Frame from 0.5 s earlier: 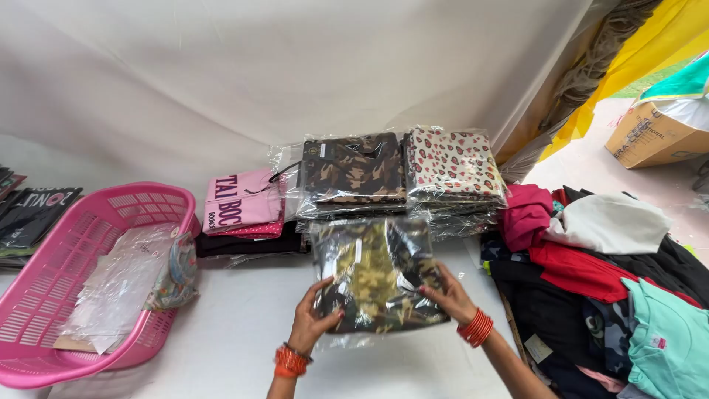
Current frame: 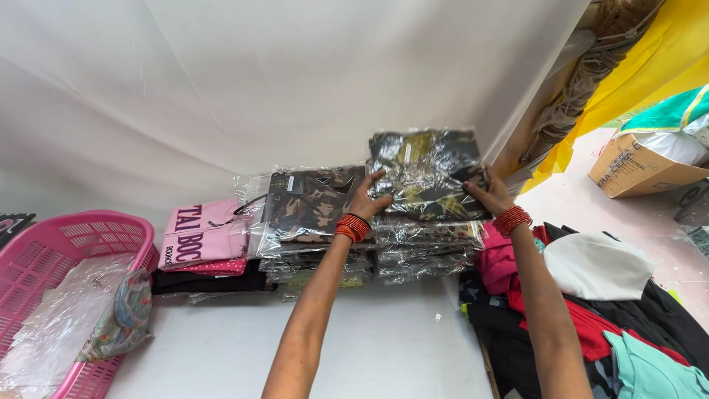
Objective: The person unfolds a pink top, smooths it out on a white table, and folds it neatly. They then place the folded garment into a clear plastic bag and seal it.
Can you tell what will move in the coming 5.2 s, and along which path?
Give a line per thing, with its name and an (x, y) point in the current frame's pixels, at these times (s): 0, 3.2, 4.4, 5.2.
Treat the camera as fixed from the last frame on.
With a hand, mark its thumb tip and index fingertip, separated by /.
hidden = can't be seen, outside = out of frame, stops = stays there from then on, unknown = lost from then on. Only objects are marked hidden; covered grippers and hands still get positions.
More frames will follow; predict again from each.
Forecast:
olive camouflage garment in clear bag: (428, 174) (291, 305) stops
pink strappy top: (498, 257) (393, 364) (286, 368) (318, 348)
left hand: (393, 201)/(384, 170) outside (287, 269)/(292, 261) (302, 315)/(293, 281)
right hand: (466, 183)/(478, 161) (487, 292)/(467, 274) (362, 336)/(362, 325) (382, 285)/(388, 273)

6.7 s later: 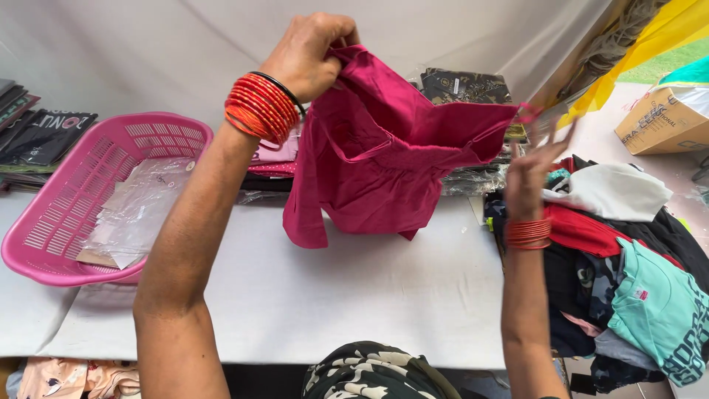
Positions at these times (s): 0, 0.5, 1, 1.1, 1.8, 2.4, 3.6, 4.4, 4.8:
pink strappy top: (382, 155) (377, 173) (446, 191) (451, 190) (446, 183) (434, 184) (343, 233) (333, 120) (332, 133)
left hand: (323, 58)/(349, 48) (290, 85)/(312, 74) (298, 151)/(305, 132) (294, 141)/(304, 118) (352, 167)/(339, 154) (335, 183)/(325, 172) (301, 190)/(305, 166) (209, 7)/(210, 4) (318, 110)/outside
right hand: (512, 155)/(568, 117) (456, 154)/(462, 142) (505, 91)/(513, 88) (505, 86)/(517, 85) (491, 61)/(492, 58) (526, 45)/(524, 56) (403, 182)/(401, 186) (389, 108)/(409, 20) (329, 70)/outside

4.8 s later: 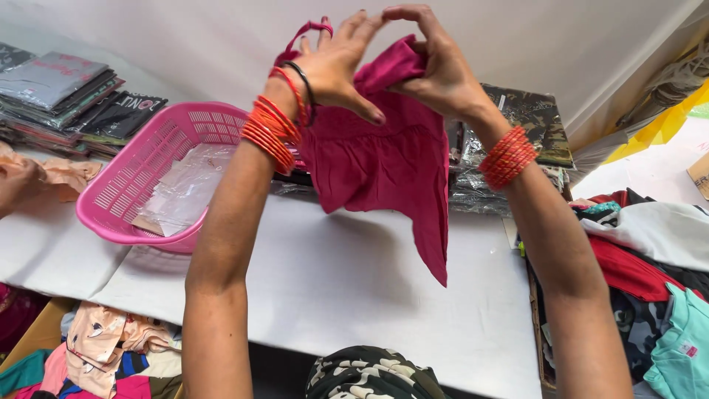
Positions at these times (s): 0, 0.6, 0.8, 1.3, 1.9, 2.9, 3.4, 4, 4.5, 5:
pink strappy top: (382, 150) (380, 176) (384, 150) (349, 160) (432, 109) (486, 157) (370, 292) (355, 290) (388, 284) (414, 292)
left hand: (371, 125)/(389, 6) (397, 69)/(396, 55) (400, 38)/(398, 30) (341, 14)/(333, 8) (284, 51)/(284, 42) (319, 169)/(336, 157) (290, 313)/(292, 314) (426, 232)/(428, 230) (435, 206)/(437, 197) (466, 244)/(471, 218)
right hand: (387, 89)/(387, 11) (390, 125)/(442, 66) (408, 167)/(420, 137) (449, 169)/(447, 162) (628, 82)/(617, 59) (678, 244)/(648, 219) (464, 394)/(444, 377) outside/(451, 389) (476, 385)/(490, 368) outside

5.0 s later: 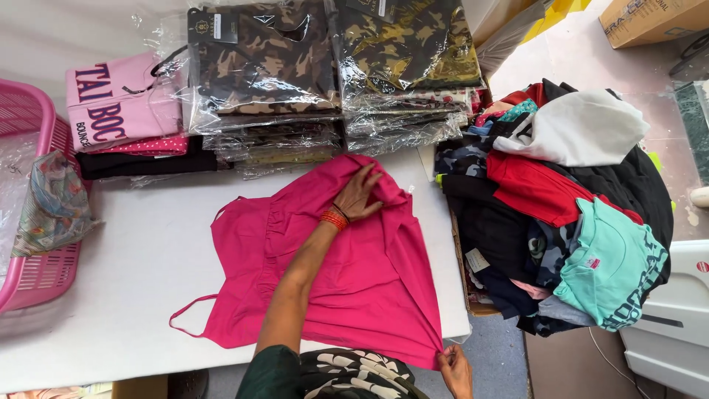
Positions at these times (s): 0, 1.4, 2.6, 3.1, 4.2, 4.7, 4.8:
left hand: (378, 200)/(377, 171) (255, 228)/(247, 225) (224, 311)/(186, 320) (246, 315)/(231, 299) (227, 326)/(239, 303) (240, 357)/(239, 326) (246, 359)/(246, 330)
right hand: (438, 352)/(444, 354) (413, 170)/(417, 164) (419, 192)/(431, 173) (381, 358)/(387, 328) (453, 352)/(432, 331) (459, 357)/(434, 342) (457, 370)/(429, 354)

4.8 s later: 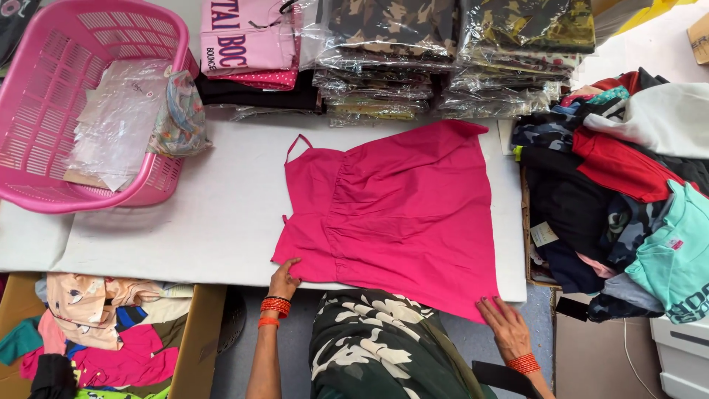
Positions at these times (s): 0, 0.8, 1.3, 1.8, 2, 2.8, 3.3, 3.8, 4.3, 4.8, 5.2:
left hand: (298, 283)/(300, 258) (311, 223)/(297, 208) (324, 166)/(322, 150) (306, 151)/(303, 144) (324, 167)/(322, 150) (373, 201)/(366, 175) (361, 246)/(358, 219) (310, 264)/(297, 245) (332, 272)/(333, 259) (308, 274)/(314, 268) (338, 276)/(336, 248)
right hand: (499, 319)/(474, 300) (469, 244)/(486, 227) (471, 144)/(501, 128) (474, 134)/(487, 124) (450, 151)/(465, 139) (410, 196)/(410, 174) (429, 240)/(437, 216) (460, 291)/(470, 265) (460, 306)/(449, 292) (482, 311)/(468, 297) (482, 312)/(472, 302)

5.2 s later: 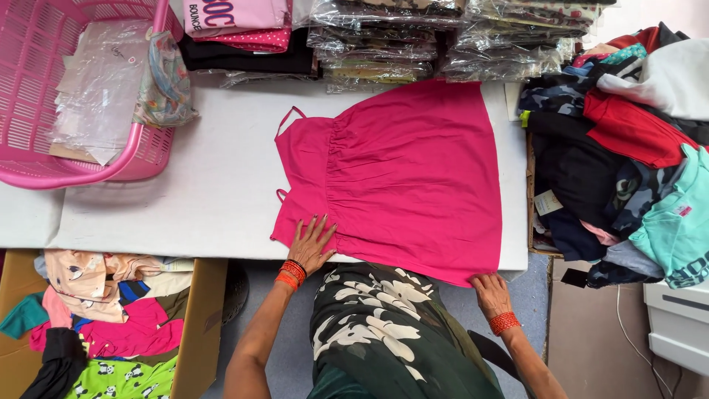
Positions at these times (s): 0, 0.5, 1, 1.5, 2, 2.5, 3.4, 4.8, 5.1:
pink strappy top: (397, 183) (396, 182) (396, 177) (395, 169) (398, 167) (393, 166) (392, 170) (380, 184) (382, 186)
left hand: (334, 252)/(332, 224) (311, 253)/(315, 243) (298, 242)/(306, 231) (291, 200)/(289, 199) (271, 204)/(260, 199) (284, 200)/(277, 202) (341, 225)/(336, 202) (315, 150)/(318, 140) (304, 148)/(309, 145)
right hand: (480, 286)/(470, 276) (504, 263)/(501, 256) (509, 214)/(505, 209) (498, 181)/(500, 177) (473, 226)/(484, 209) (465, 243)/(474, 221) (458, 237)/(474, 216) (422, 118)/(408, 102) (431, 115)/(421, 109)

